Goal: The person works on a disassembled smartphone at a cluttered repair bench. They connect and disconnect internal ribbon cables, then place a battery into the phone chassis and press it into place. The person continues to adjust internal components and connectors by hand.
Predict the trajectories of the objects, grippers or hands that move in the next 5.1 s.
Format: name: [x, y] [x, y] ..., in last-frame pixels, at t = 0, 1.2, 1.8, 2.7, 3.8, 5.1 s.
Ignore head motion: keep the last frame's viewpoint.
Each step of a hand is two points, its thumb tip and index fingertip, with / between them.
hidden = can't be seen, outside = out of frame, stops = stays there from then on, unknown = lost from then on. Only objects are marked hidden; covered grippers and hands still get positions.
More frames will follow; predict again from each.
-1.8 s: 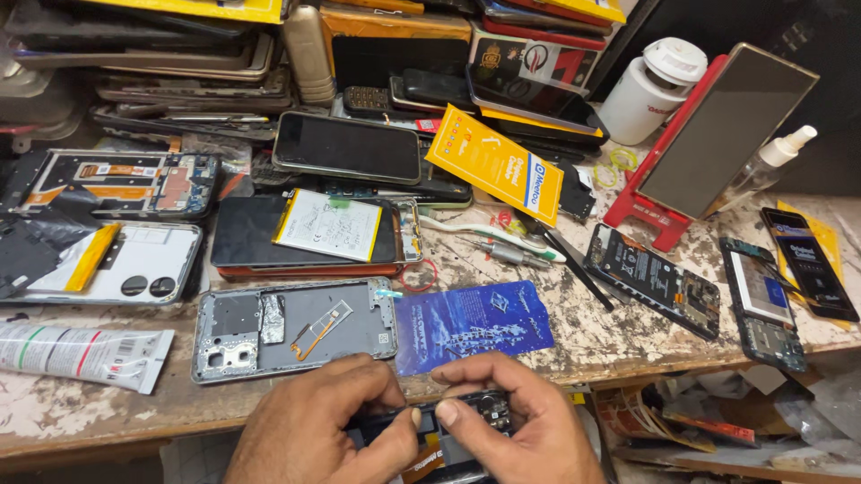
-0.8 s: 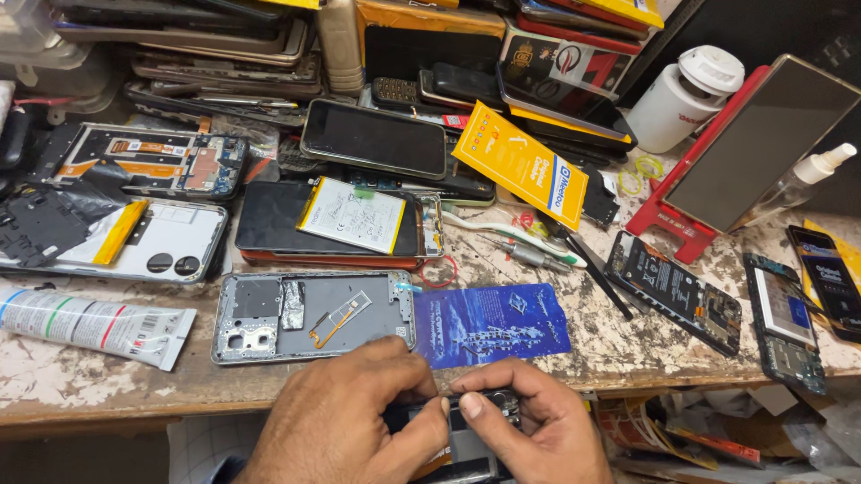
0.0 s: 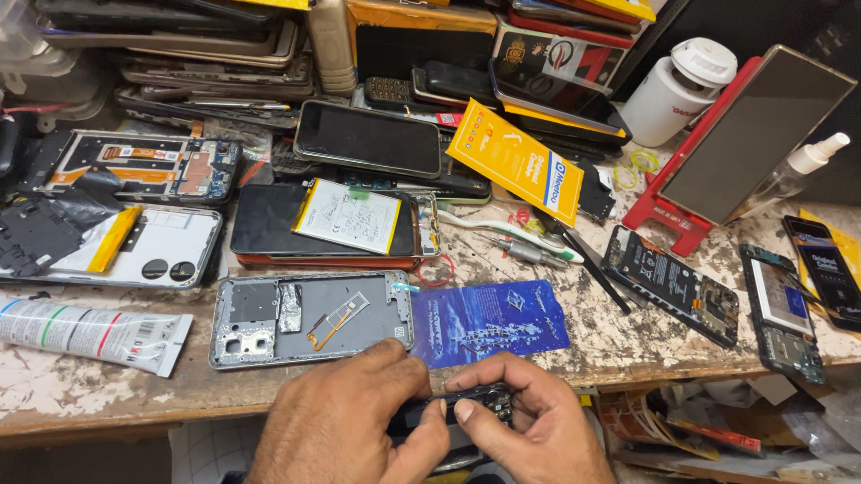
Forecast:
right hand: [466, 412]/[459, 387] [469, 417]/[458, 391] [481, 404]/[459, 387] [472, 405]/[484, 372] [474, 401]/[468, 384] [474, 414]/[478, 372]

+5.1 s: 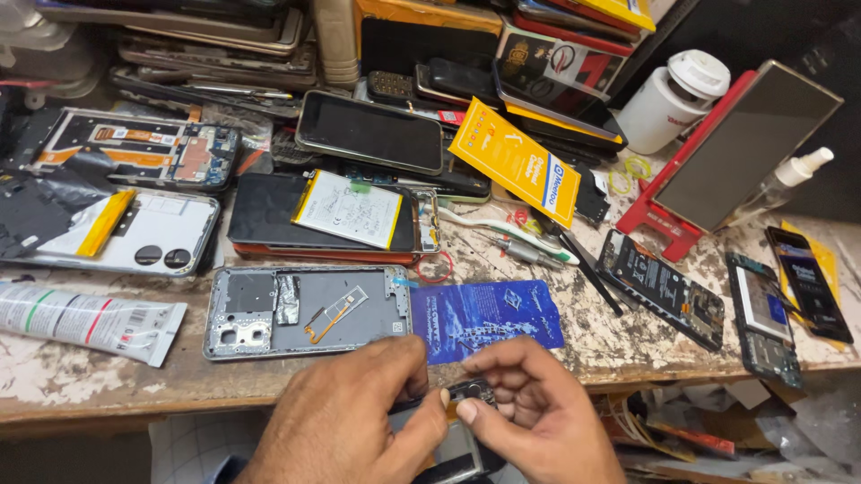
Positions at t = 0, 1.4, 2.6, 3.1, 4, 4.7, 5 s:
right hand: [470, 410]/[475, 368] [500, 414]/[490, 390] [490, 421]/[484, 394] [482, 425]/[474, 401] [483, 423]/[475, 397] [490, 416]/[482, 387] [490, 414]/[482, 388]

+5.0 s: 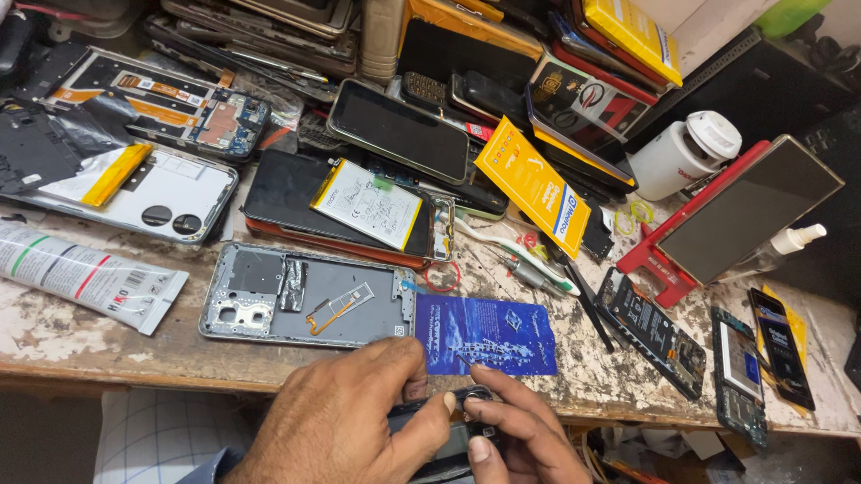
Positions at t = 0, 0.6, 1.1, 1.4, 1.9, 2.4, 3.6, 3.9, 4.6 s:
open black smartphone chassis with orange ribbon cables: [422, 444] [426, 444] [424, 447] [421, 449] [410, 448] [410, 449] [418, 468] [414, 465] [411, 462]
left hand: [436, 408]/[403, 391] [439, 402]/[407, 385] [439, 405]/[404, 391] [448, 409]/[411, 389] [444, 402]/[403, 390] [448, 414]/[416, 387] [449, 449]/[424, 420] [440, 430]/[406, 419] [431, 424]/[398, 410]
right hand: [477, 433]/[474, 405] [470, 433]/[464, 409] [491, 423]/[495, 395] [479, 421]/[483, 377] [454, 433]/[466, 365] [456, 425]/[467, 376] [454, 464]/[466, 412] [464, 459]/[468, 398] [460, 433]/[477, 392]

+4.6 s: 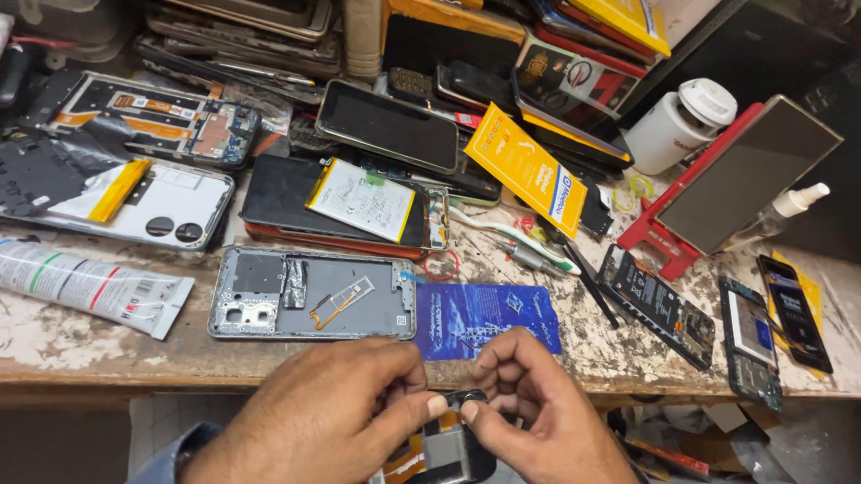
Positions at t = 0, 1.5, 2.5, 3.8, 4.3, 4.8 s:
open black smartphone chassis with orange ribbon cables: [420, 444] [323, 326] [347, 331] [402, 300] [399, 311] [403, 316]
left hand: [435, 405]/[404, 395] [327, 335]/[327, 245] [354, 344]/[368, 241] [405, 396]/[396, 295] [397, 413]/[403, 303] [398, 417]/[413, 305]
right hand: [467, 414]/[480, 374] [443, 419]/[450, 367] [450, 404]/[463, 366] [434, 397]/[459, 357] [463, 361]/[470, 329] [461, 364]/[449, 330]

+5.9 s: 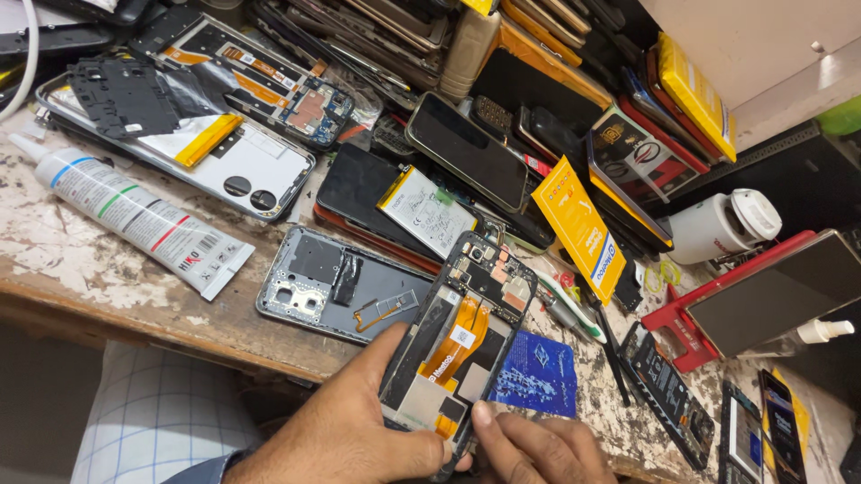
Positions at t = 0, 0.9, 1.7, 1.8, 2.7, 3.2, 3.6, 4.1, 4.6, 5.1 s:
left hand: [450, 444]/[464, 344] [443, 447]/[459, 337] [450, 444]/[460, 335] [448, 442]/[459, 331] [452, 452]/[464, 357] [456, 451]/[472, 344] [457, 448]/[476, 344] [446, 451]/[471, 343] [451, 461]/[471, 344] [448, 460]/[461, 347]
right hand: [475, 462]/[480, 416] [481, 446]/[469, 436] [472, 473]/[484, 440] [471, 463]/[482, 435] [474, 456]/[510, 423] [470, 454]/[518, 382] [478, 458]/[511, 398] [474, 460]/[499, 401] [485, 467]/[486, 430] [487, 482]/[481, 449]

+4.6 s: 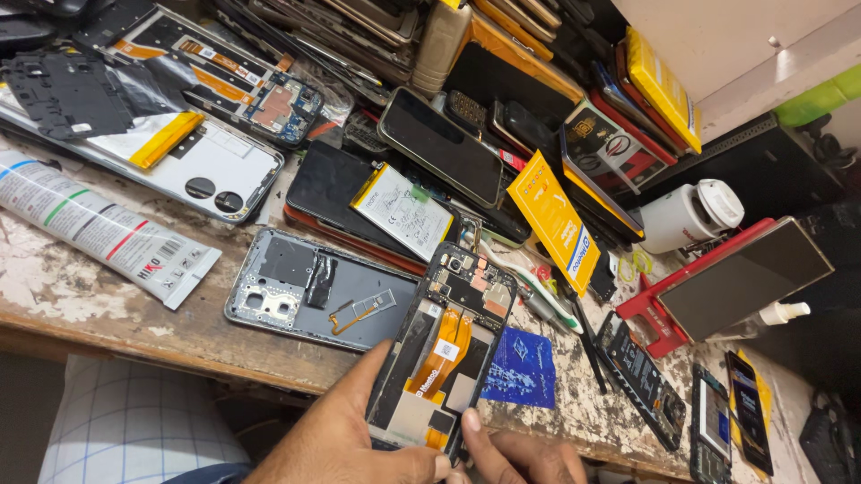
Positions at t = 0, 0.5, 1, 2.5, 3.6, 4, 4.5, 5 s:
open black smartphone chassis with orange ribbon cables: [440, 358] [444, 360] [445, 357] [429, 353] [438, 352] [458, 376] [441, 366] [439, 365]
left hand: [432, 461]/[450, 342] [429, 459]/[441, 345] [434, 458]/[445, 352] [432, 451]/[442, 340] [433, 453]/[439, 350] [434, 471]/[449, 369] stops
right hand: [468, 462]/[468, 425] [470, 476]/[464, 444] [467, 465]/[479, 481] [461, 476]/[459, 445] [461, 457]/[474, 452] [460, 479]/[492, 437] [465, 474]/[486, 400] [470, 468]/[491, 386]

